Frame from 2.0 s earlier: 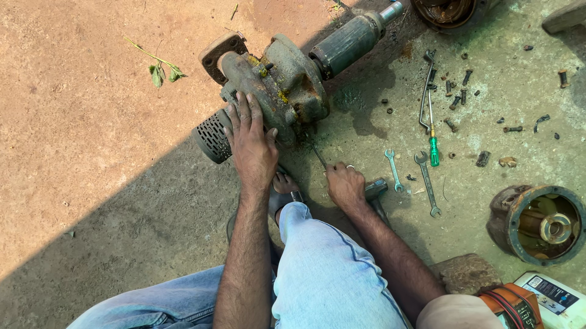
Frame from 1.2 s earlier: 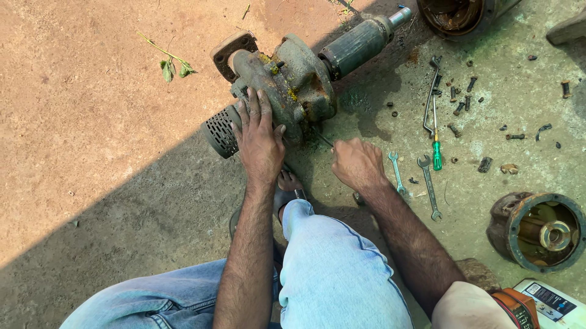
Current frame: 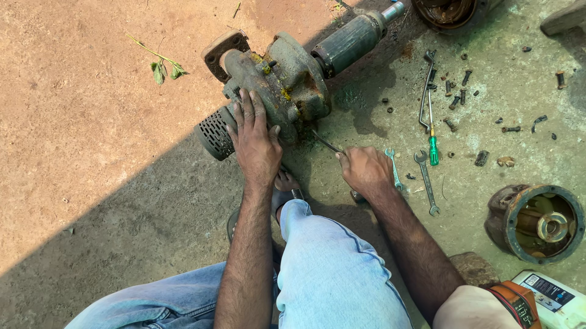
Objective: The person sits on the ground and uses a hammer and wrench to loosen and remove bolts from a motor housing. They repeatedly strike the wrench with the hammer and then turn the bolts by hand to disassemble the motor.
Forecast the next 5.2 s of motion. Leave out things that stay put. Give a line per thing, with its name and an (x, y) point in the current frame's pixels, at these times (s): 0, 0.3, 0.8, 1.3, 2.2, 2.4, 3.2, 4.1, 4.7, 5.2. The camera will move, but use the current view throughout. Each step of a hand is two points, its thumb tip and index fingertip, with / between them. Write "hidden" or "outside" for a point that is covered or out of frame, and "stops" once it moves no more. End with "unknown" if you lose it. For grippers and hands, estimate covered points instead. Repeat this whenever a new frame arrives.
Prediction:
dark steel open-end wrench: (334, 149) (326, 141) (324, 157) (331, 147) (323, 153) (329, 165) (330, 153) (327, 139) (330, 146) (335, 159)
right hand: (342, 157)/(352, 165) (336, 150)/(344, 157) (332, 166)/(334, 166) (343, 154)/(348, 161) (334, 167)/(334, 164) (338, 173)/(340, 172) (333, 165)/(341, 164) (332, 140)/(346, 148) (344, 155)/(349, 154) (345, 168)/(348, 168)

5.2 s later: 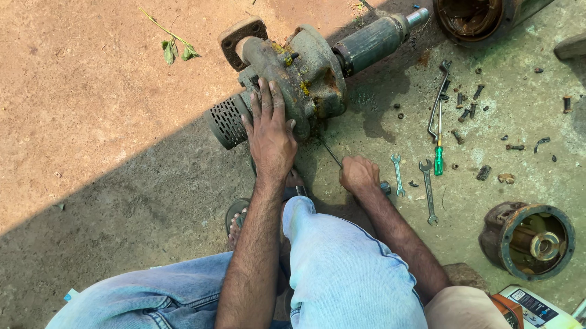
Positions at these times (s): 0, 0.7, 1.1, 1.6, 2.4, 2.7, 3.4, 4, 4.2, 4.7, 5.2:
dark steel open-end wrench: (338, 162) (339, 148) (332, 156) (350, 175) (424, 227) (436, 238) (386, 175) (339, 152) (339, 155) (336, 155) (337, 164)
left hand: (288, 125)/(273, 87) (290, 128)/(281, 83) (296, 127)/(288, 81) (296, 130)/(279, 95) (218, 108)/(230, 112) (161, 67)/(165, 59) (244, 127)/(222, 94) (232, 155)/(221, 111) (230, 161)/(220, 121) (229, 160)/(218, 120) (214, 165)/(202, 126)
right hand: (347, 171)/(350, 172) (348, 156)/(354, 160) (334, 166)/(340, 167) (356, 190)/(359, 190) (424, 240)/(423, 242) (436, 250)/(433, 253) (392, 184)/(394, 178) (344, 159)/(345, 156) (345, 166)/(346, 155) (349, 169)/(345, 158) (344, 174)/(353, 180)

